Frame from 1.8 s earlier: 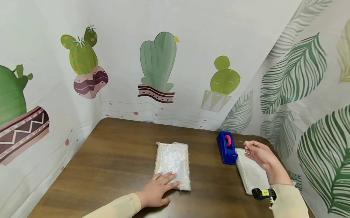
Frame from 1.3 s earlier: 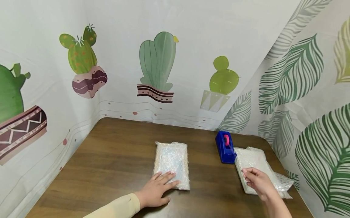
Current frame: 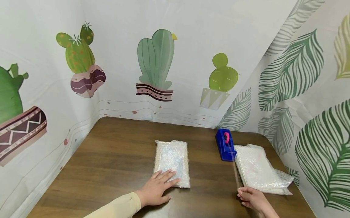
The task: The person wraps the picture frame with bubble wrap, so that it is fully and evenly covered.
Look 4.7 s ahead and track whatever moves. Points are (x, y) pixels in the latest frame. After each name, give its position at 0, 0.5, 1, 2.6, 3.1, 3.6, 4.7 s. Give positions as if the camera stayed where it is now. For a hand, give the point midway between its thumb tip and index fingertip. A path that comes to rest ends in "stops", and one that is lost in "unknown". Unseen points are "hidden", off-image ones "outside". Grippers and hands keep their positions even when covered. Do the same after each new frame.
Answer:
strip of clear tape: (236, 174) (235, 174) (237, 175) (234, 169) (235, 154) (234, 155) (231, 160)
right hand: (238, 193) (236, 194) (239, 194) (239, 181) (234, 150) (232, 150) (230, 157)

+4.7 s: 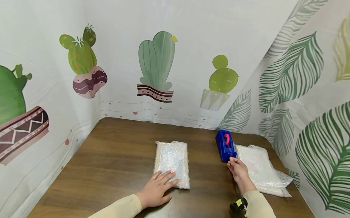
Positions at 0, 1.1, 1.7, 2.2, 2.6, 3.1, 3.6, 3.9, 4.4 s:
strip of clear tape: (231, 162) (189, 160) (159, 168) (158, 170) (160, 169) (165, 165) stops
right hand: (230, 158) (191, 157) (161, 168) (160, 170) (163, 168) (172, 162) (174, 162) stops

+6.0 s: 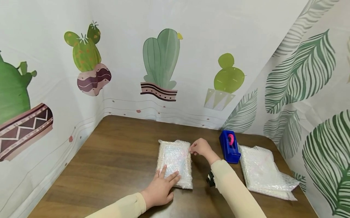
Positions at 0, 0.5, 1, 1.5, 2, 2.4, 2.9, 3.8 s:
left hand: (178, 186) (177, 186) (178, 186) (172, 174) (156, 174) (158, 176) (158, 176) unknown
right hand: (190, 152) (189, 154) (189, 158) (190, 170) (190, 174) stops

